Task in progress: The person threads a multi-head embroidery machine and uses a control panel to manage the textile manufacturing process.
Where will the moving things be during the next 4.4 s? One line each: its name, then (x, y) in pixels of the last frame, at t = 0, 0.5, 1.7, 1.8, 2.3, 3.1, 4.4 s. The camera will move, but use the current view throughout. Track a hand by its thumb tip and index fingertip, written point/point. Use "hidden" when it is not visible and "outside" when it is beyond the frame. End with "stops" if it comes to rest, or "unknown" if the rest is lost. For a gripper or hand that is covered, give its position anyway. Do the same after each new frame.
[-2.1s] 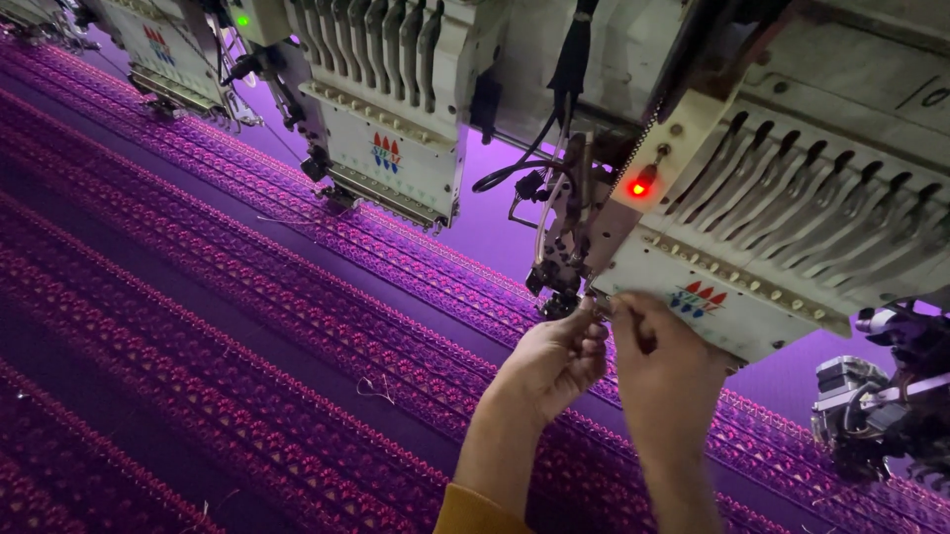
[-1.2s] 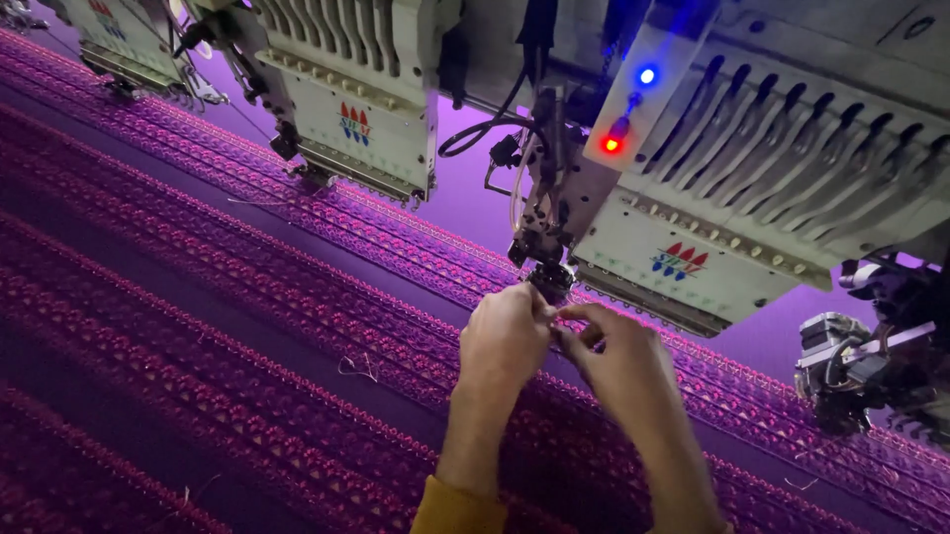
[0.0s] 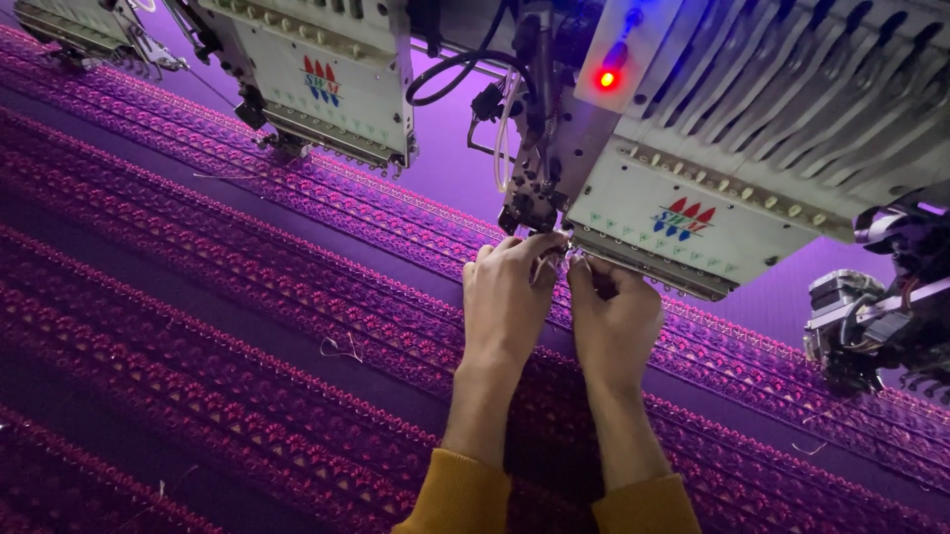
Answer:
thin embroidery thread: (572, 254) (571, 253) (577, 263) (573, 272) (552, 244) (565, 279) (582, 270)
left hand: (553, 266)/(566, 240) (551, 263)/(566, 238) (567, 268)/(561, 254) (551, 269)/(545, 267) (473, 220)/(480, 220) (533, 333)/(551, 324) (547, 355)/(562, 345)
right hand: (572, 265)/(572, 259) (573, 267)/(571, 265) (592, 285)/(578, 269) (601, 285)/(578, 261) (577, 298)/(569, 269) (592, 289)/(571, 263) (616, 252)/(596, 235)

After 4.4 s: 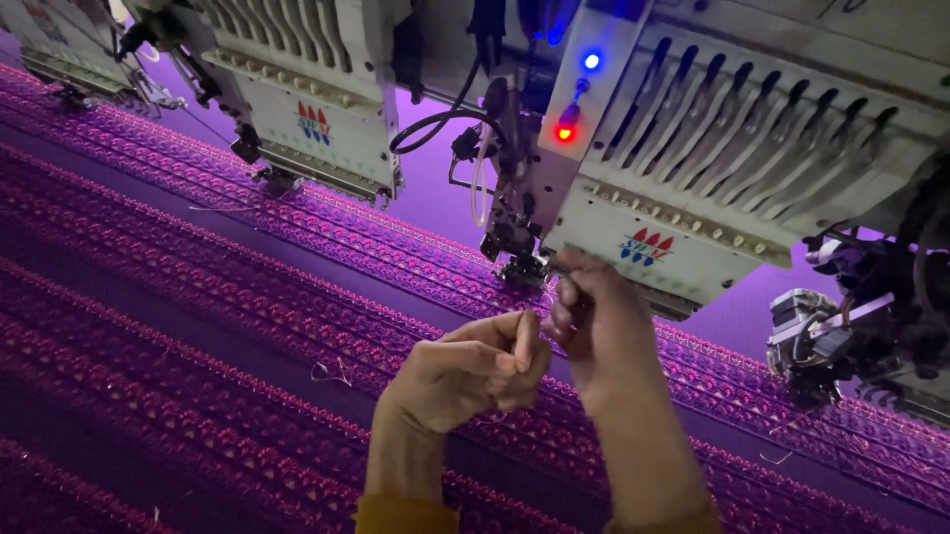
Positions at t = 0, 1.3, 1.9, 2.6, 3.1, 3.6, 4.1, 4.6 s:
left hand: (510, 372)/(524, 363) (515, 295)/(519, 297) (568, 352)/(586, 351) (554, 366)/(562, 380) (381, 346)/(406, 361) (218, 218)/(244, 216) (264, 227)/(283, 244) (169, 228)/(215, 223)
right hand: (576, 276)/(559, 261) (569, 294)/(590, 299) (551, 435)/(569, 413) (582, 274)/(581, 296) (445, 330)/(438, 309) (336, 188)/(344, 187) (285, 256)/(284, 251) (253, 206)/(255, 214)

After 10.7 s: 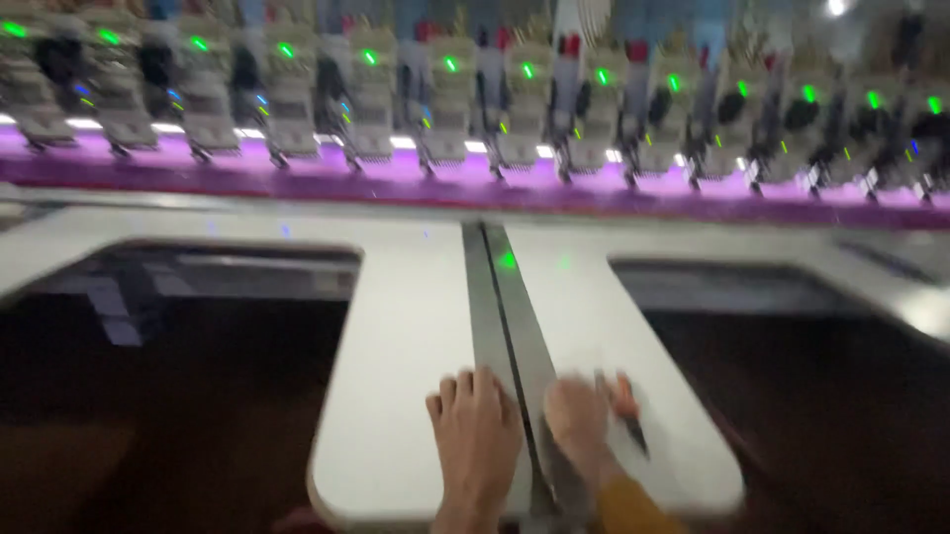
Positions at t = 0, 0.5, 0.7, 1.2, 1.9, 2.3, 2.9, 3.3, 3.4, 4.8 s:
left hand: (497, 393)/(498, 401) (214, 186)/(206, 180) (32, 110)/(20, 92) (119, 72)/(111, 51) (270, 99)/(267, 88) (333, 141)/(330, 137) (364, 159)/(364, 159) stops
right hand: (543, 393)/(560, 394) (241, 386)/(261, 388) (94, 271)/(122, 278) (133, 80)/(146, 56) (274, 95)/(281, 86) (338, 143)/(340, 135) (376, 159)/(379, 160) (377, 164)/(381, 165) (378, 166)/(380, 166) (372, 152)/(371, 153)

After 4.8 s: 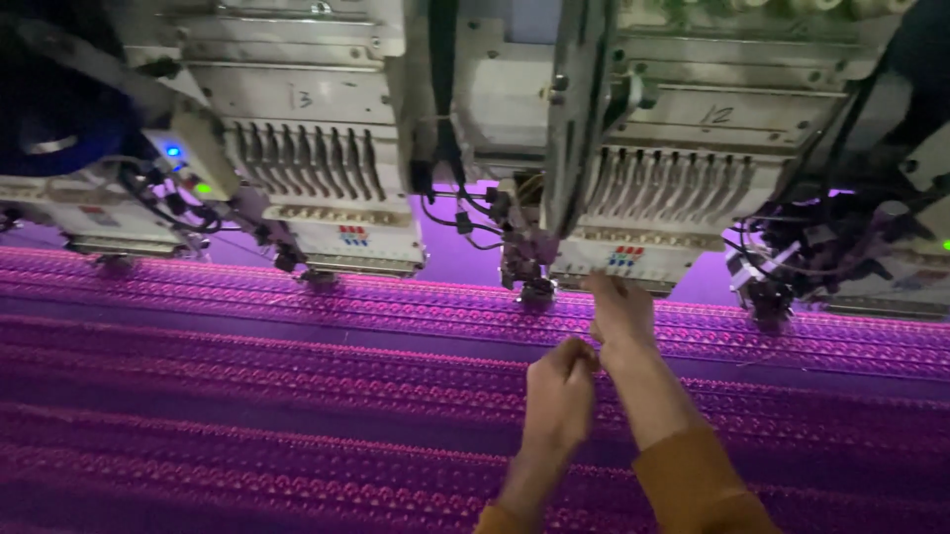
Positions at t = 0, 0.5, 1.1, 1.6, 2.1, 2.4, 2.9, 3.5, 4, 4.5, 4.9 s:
left hand: (581, 359)/(595, 371) (335, 356)/(346, 360) (160, 325)/(195, 317) (194, 322)/(219, 310) (214, 356)/(242, 366) (201, 348)/(222, 351) (192, 358)/(212, 356) outside outside unknown
right hand: (592, 281)/(589, 289) (398, 342)/(396, 330) (343, 265)/(356, 265) (299, 308)/(296, 311) (259, 302)/(253, 336) (287, 263)/(292, 267) (256, 283)/(266, 278) outside outside unknown

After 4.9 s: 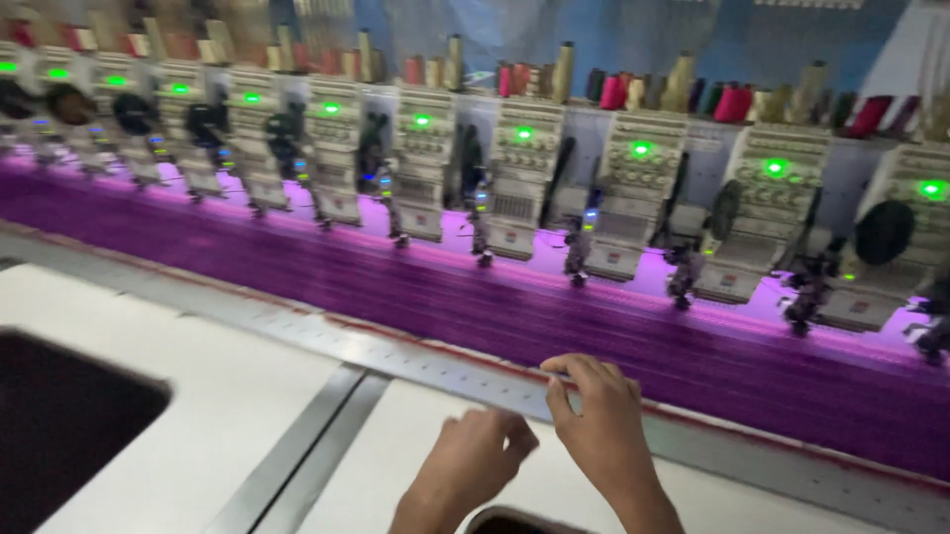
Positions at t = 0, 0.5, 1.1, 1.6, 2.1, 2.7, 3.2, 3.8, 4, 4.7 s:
left hand: (525, 444)/(528, 452) outside outside outside outside outside outside (54, 344)/(69, 332) (128, 305)/(133, 283) (328, 217)/(329, 208)
right hand: (553, 387)/(541, 372) outside outside outside outside outside outside (45, 349)/(77, 343) (138, 322)/(164, 305) (325, 223)/(343, 217)

